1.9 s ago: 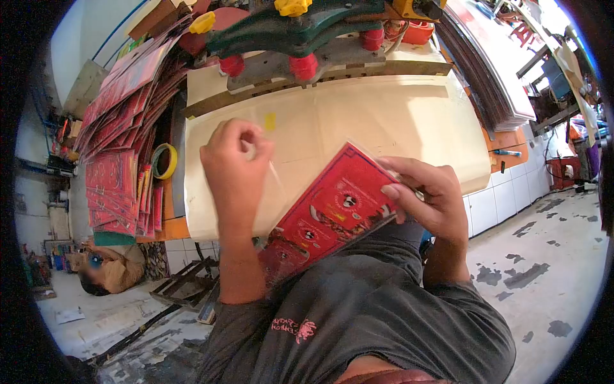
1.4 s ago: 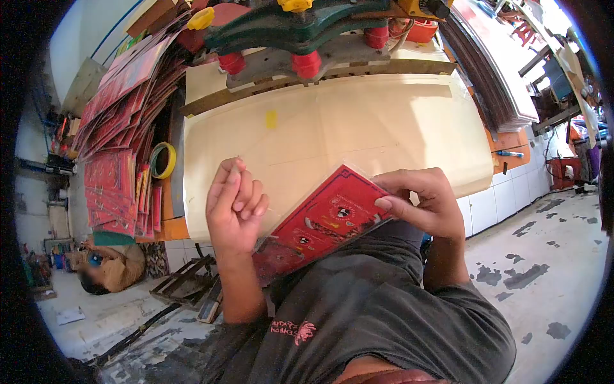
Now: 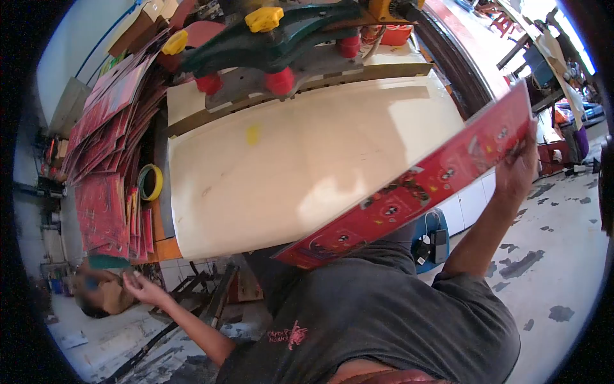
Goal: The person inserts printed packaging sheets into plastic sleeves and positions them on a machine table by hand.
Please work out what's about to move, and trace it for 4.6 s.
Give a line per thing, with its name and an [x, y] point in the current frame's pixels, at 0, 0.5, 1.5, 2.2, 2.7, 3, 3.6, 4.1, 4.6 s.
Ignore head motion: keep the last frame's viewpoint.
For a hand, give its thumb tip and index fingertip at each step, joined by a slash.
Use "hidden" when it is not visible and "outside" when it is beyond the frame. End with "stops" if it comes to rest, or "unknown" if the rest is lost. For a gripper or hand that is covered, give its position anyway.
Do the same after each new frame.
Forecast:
long red printed sheet in clear plastic sleeve: [408, 197] [373, 161] [155, 240] [287, 176] [309, 178] [316, 168] [321, 183] [323, 184] [319, 172]
left hand: [133, 273]/[124, 273] [244, 253]/[222, 221] [154, 257]/[154, 223] [130, 241]/[129, 229] [175, 227]/[168, 220] [145, 222]/[142, 220] [162, 232]/[163, 227] [149, 239]/[147, 232] [140, 232]/[140, 227]
right hand: [535, 127]/[523, 112] [420, 142]/[402, 125] [310, 269]/[297, 253] [448, 132]/[438, 136] [449, 147]/[447, 138] [459, 137]/[460, 128] [470, 147]/[465, 135] [478, 142]/[473, 133] [476, 133]/[473, 127]

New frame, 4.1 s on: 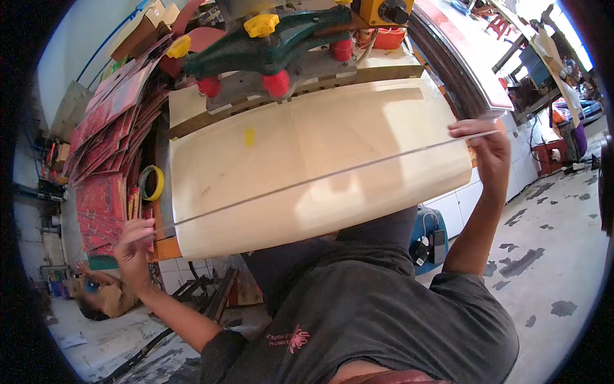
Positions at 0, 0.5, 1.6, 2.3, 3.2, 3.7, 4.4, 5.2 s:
long red printed sheet in clear plastic sleeve: [317, 179] [313, 168] [302, 141] [304, 122] [283, 127] [286, 126] [303, 120] [305, 121]
left hand: [149, 235]/[148, 228] [141, 230]/[141, 225] [173, 172]/[170, 164] [183, 158]/[181, 153] stops
right hand: [470, 137]/[463, 129] [468, 130]/[465, 124] [419, 106]/[417, 100] [413, 98]/[416, 92] stops

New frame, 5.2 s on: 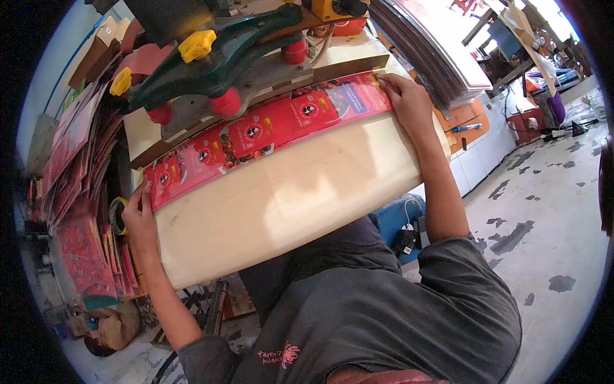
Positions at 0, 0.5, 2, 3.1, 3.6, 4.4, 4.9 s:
left hand: [147, 187]/[146, 182] [146, 187]/[145, 182] [150, 203]/[148, 198] [150, 203]/[147, 198] [150, 203]/[148, 199] [150, 203]/[147, 198] [148, 200]/[146, 190]
right hand: [383, 82]/[383, 76] [382, 82]/[381, 75] [392, 98]/[386, 93] stops

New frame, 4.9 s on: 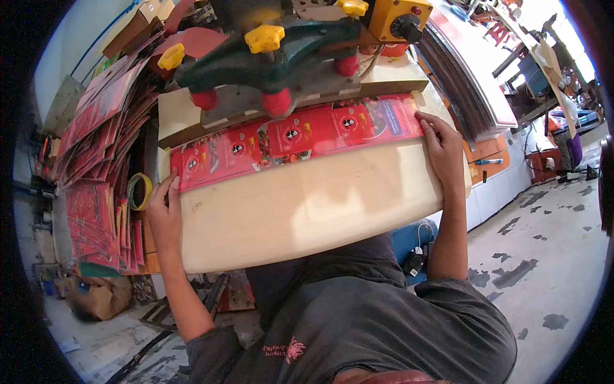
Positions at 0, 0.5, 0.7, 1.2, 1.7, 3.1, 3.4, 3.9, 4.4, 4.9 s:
long red printed sheet in clear plastic sleeve: [297, 133] [298, 134] [299, 135] [308, 147] [302, 158] [314, 161] [318, 174] [265, 194] [261, 210] [286, 195]
left hand: [174, 181]/[173, 171] [173, 181]/[170, 172] [173, 180]/[169, 170] [167, 182]/[163, 171] [174, 189]/[161, 172] [167, 188]/[160, 175] [166, 202]/[152, 187] [167, 225]/[150, 210] [170, 230]/[154, 213] [175, 225]/[158, 209]
right hand: [425, 123]/[421, 116] [429, 121]/[424, 109] [429, 124]/[426, 111] [439, 125]/[433, 112] [444, 127]/[440, 107] [451, 130]/[461, 102] [451, 128]/[457, 105] [431, 131]/[424, 110] [190, 203]/[171, 191] [181, 190]/[172, 183]

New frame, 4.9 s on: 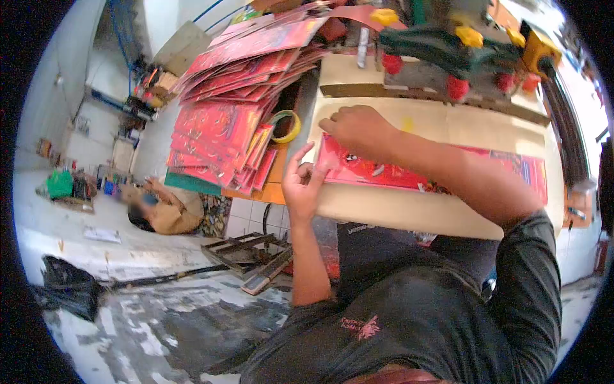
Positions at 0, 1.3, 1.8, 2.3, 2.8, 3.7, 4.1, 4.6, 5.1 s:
long red printed sheet in clear plastic sleeve: [436, 173] [437, 154] [438, 163] [439, 164] [440, 164] [447, 167] [439, 169] [443, 171] [451, 171]
thin clear plastic edge strip: hidden hidden hidden hidden hidden [339, 152] [426, 153] [518, 134] [481, 148]
left hand: [327, 162]/[311, 143] [330, 159]/[311, 142] [333, 157]/[325, 153] [334, 158]/[327, 160] [335, 160]/[328, 156] [326, 164]/[329, 156] [319, 164]/[322, 158] [314, 162]/[318, 158] [312, 165]/[315, 157]
right hand: [342, 136]/[335, 126] [335, 131]/[336, 121] [335, 146]/[342, 142] [329, 149]/[333, 144] [327, 147]/[331, 140] [336, 123]/[336, 128] [441, 157]/[440, 157] [557, 135]/[554, 126] [482, 156]/[484, 146]

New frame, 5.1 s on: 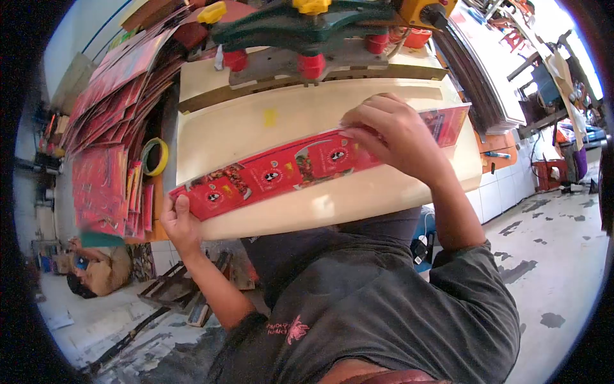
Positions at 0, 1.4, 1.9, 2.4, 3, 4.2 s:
long red printed sheet in clear plastic sleeve: [321, 159] [320, 164] [322, 165] [318, 169] stops
thin clear plastic edge strip: [350, 126] [518, 167] hidden hidden hidden hidden
left hand: [180, 196]/[183, 184] [160, 193]/[167, 187] [163, 192]/[172, 189] stops
right hand: [353, 134]/[354, 122] [546, 146]/[538, 150] [466, 368]/outside [421, 371]/outside [427, 339]/[331, 356] [419, 340]/[369, 341]

